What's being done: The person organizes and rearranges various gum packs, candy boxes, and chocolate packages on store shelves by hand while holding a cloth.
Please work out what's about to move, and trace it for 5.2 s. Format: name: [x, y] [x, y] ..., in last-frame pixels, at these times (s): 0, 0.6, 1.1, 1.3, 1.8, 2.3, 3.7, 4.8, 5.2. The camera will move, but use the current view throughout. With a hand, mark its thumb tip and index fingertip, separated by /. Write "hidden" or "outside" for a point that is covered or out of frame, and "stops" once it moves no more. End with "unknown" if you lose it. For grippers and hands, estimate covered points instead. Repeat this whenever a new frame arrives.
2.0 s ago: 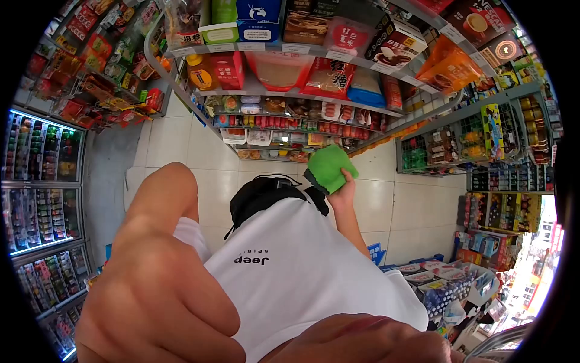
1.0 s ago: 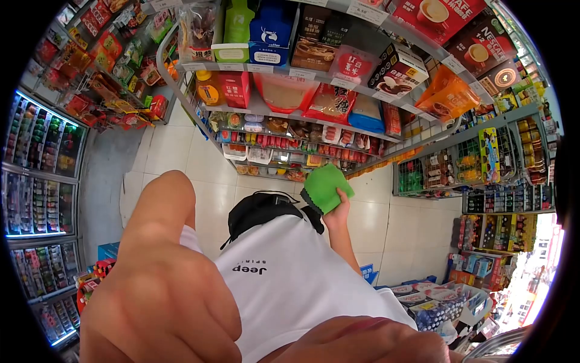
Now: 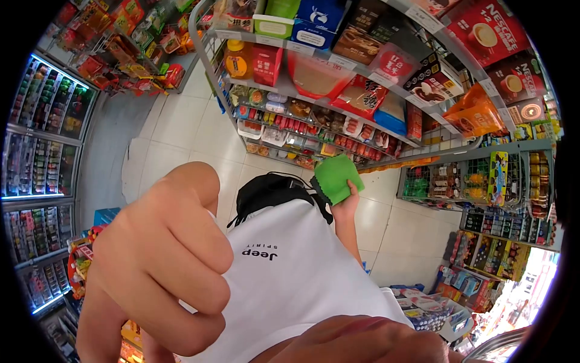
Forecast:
green cleaning cloth: [337, 177] [337, 181] [333, 184] [333, 185] [335, 185] [335, 187] [338, 185] [402, 247] [422, 274]
left hand: outside [177, 305]/[255, 268] [257, 359]/[339, 355] [266, 358]/[348, 357] outside [276, 360]/[368, 355] [308, 357]/[419, 344] [484, 320]/[511, 311] [484, 221]/[485, 225]
right hand: [349, 182]/[343, 171] [349, 184]/[343, 175] [345, 186]/[339, 177] [346, 188]/[339, 180] [347, 188]/[340, 181] [347, 190]/[341, 182] [350, 189]/[342, 180] [408, 256]/[406, 247] [425, 282]/[425, 274]

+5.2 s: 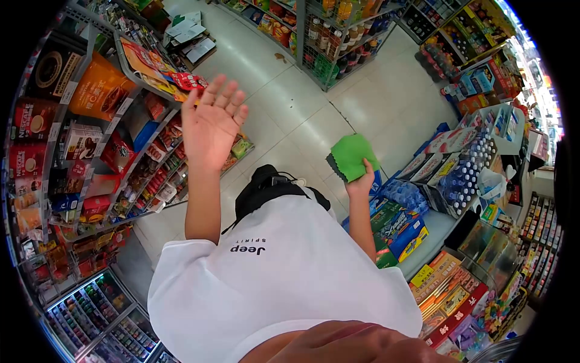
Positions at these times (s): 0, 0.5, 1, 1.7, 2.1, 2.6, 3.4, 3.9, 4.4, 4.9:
green cleaning cloth: [353, 156] [391, 152] [452, 122] [453, 62] [431, 47] [381, 36] [292, 7] outside outside outside
left hand: [190, 98]/[218, 80] [260, 87]/[265, 88] [305, 63]/[310, 65] [271, 96]/[275, 92] [309, 123]/[310, 120] [326, 208]/[324, 204] [250, 133]/[252, 131] [197, 51]/[200, 50] [154, 21]/[157, 19] [125, 16]/[128, 14]
right hand: [365, 160]/[359, 151] [403, 158]/[398, 149] [459, 130]/[454, 123] [462, 68]/[456, 63] [440, 47]/[432, 44] [386, 29]/[377, 32] outside/[289, 4] outside outside outside

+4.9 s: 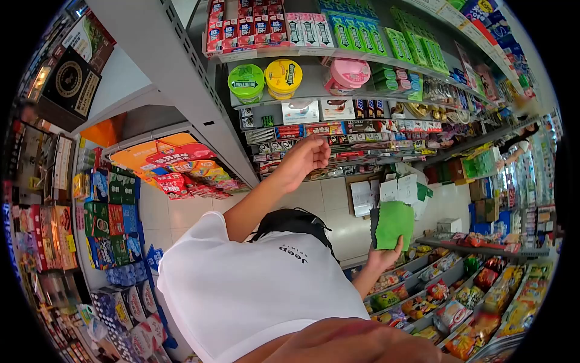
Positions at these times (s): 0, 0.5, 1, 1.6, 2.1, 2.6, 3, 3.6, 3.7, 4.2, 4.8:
green cleaning cloth: [393, 225] [395, 175] [387, 182] [398, 176] [390, 171] [386, 175] [378, 176] [379, 175] [384, 167] [397, 160] [400, 165]
small green mint tin: hidden [388, 85] [388, 85] [395, 83] [396, 101] [394, 114] [348, 158] [368, 175] [371, 170] [386, 166] [387, 159]
left hand: [318, 141]/[322, 147] [376, 130]/[368, 113] [393, 98]/[390, 81] [400, 97]/[395, 84] [395, 110]/[396, 96] [392, 121]/[392, 109] [343, 156]/[344, 152] [368, 168]/[362, 155] [371, 166]/[364, 154] [383, 166]/[381, 150] [388, 159]/[380, 143]
right hand: [400, 237]/[397, 224] [406, 176]/[397, 168] [399, 179]/[389, 172] [409, 176]/[400, 169] [402, 172]/[392, 165] [397, 174]/[388, 167] [388, 174]/[380, 166] [375, 184]/[377, 166] [378, 178]/[378, 161] [391, 172]/[393, 155] [394, 177]/[393, 162]

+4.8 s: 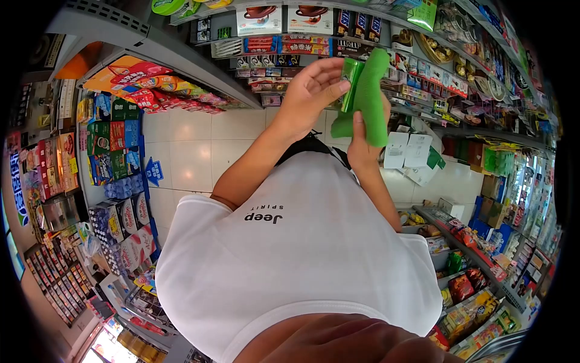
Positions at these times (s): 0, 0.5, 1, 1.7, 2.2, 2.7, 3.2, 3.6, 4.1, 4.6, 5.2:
green cleaning cloth: [369, 98] [376, 96] [363, 110] [364, 108] [355, 111] [372, 119] [368, 121] [365, 121] [365, 124] stops
small green mint tin: [349, 85] [356, 88] [353, 88] [346, 72] [350, 46] [366, 1] outside outside stops
left hand: [345, 83]/[343, 61] [354, 97]/[351, 68] [351, 95]/[350, 70] [349, 84]/[331, 45] [345, 58]/[346, 31] [357, 12]/outside outside [356, 0]/outside [377, 9]/outside [396, 11]/outside [391, 4]/outside
right hand: [355, 112]/[360, 92] [367, 107]/[375, 87] [357, 123]/[362, 98] [370, 114]/[370, 98] [367, 117]/[362, 108] [382, 122]/[375, 114] [376, 123]/[369, 116] [373, 123]/[366, 116] [374, 126]/[368, 118] stops

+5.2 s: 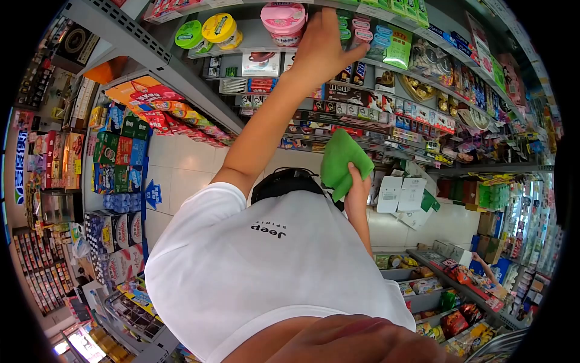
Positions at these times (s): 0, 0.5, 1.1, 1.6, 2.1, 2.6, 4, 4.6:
green cleaning cloth: [343, 162] [344, 164] [343, 164] [342, 163] [340, 161] [340, 160] [353, 142] [343, 139]
small green mint tin: hidden hidden hidden [334, 23] [326, 17] [313, 25] [332, 142] [329, 140]
left hand: [362, 47]/[341, 10] [370, 40]/[342, 8] [340, 15]/[333, 17] [346, 22]/[338, 16] [331, 27]/[322, 10] [323, 41]/[301, 18] [329, 137]/[331, 125] [320, 138]/[321, 129]
right hand: [351, 164]/[354, 153] [350, 165]/[351, 156] [349, 165]/[347, 156] [348, 163]/[346, 154] [347, 162]/[345, 154] [346, 161]/[345, 152] [344, 156]/[347, 135] [336, 154]/[338, 133]

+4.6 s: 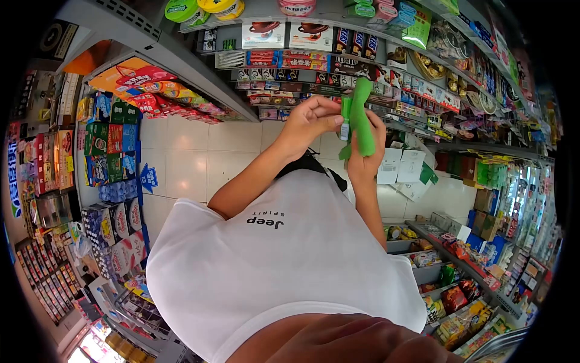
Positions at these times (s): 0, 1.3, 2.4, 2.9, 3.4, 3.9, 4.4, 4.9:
green cleaning cloth: [361, 118] [361, 120] [356, 123] [354, 128] [350, 136] stops
small green mint tin: [345, 119] [344, 119] [328, 103] [332, 107] [328, 89] [329, 78] [339, 9] outside
left hand: [337, 117]/[336, 106] [342, 122]/[340, 103] [330, 106]/[322, 84] [334, 114]/[323, 84] [322, 92]/[318, 59] [319, 79]/[325, 43] [332, 19]/outside [341, 4]/outside

